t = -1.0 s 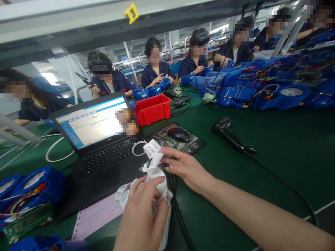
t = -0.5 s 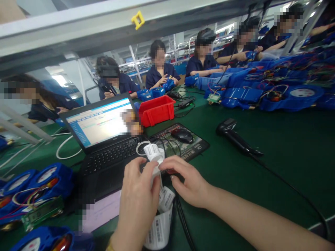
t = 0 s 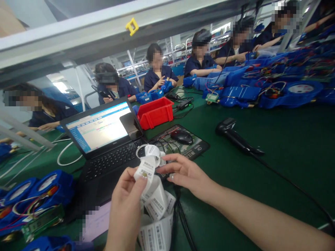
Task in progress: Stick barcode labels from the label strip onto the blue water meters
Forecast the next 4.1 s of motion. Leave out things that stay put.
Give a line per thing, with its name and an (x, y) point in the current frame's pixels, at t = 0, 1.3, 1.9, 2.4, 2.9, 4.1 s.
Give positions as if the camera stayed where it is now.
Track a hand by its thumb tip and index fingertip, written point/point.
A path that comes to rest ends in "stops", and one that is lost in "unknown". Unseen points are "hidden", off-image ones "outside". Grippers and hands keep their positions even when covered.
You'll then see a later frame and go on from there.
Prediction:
white barcode label strip: (154, 200) (162, 203) (165, 209) (165, 208) (164, 203) (164, 203)
single barcode label: hidden (159, 169) (164, 180) (161, 173) (173, 176) outside
blue water meter with wired circuit board: (52, 245) (52, 245) (52, 245) (52, 245) (52, 245) outside
left hand: (145, 173)/(140, 179) (158, 179)/(156, 186) (160, 184)/(158, 174) (159, 186)/(158, 171) outside/(106, 223) outside
right hand: (170, 178)/(164, 161) (170, 181)/(165, 166) (169, 178)/(169, 174) (172, 175)/(169, 178) (173, 174)/(179, 170) outside

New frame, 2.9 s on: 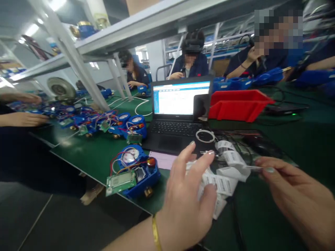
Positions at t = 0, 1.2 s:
single barcode label: (253, 168) (144, 187)
left hand: (202, 186)/(209, 158) (135, 209)/(136, 198)
right hand: (261, 166)/(262, 167) (152, 182)/(151, 186)

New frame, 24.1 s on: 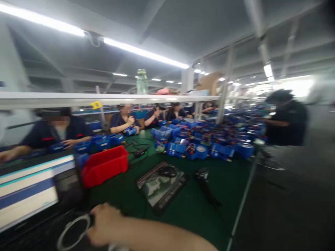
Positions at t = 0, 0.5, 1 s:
black laptop: hidden (27, 241) (75, 229)

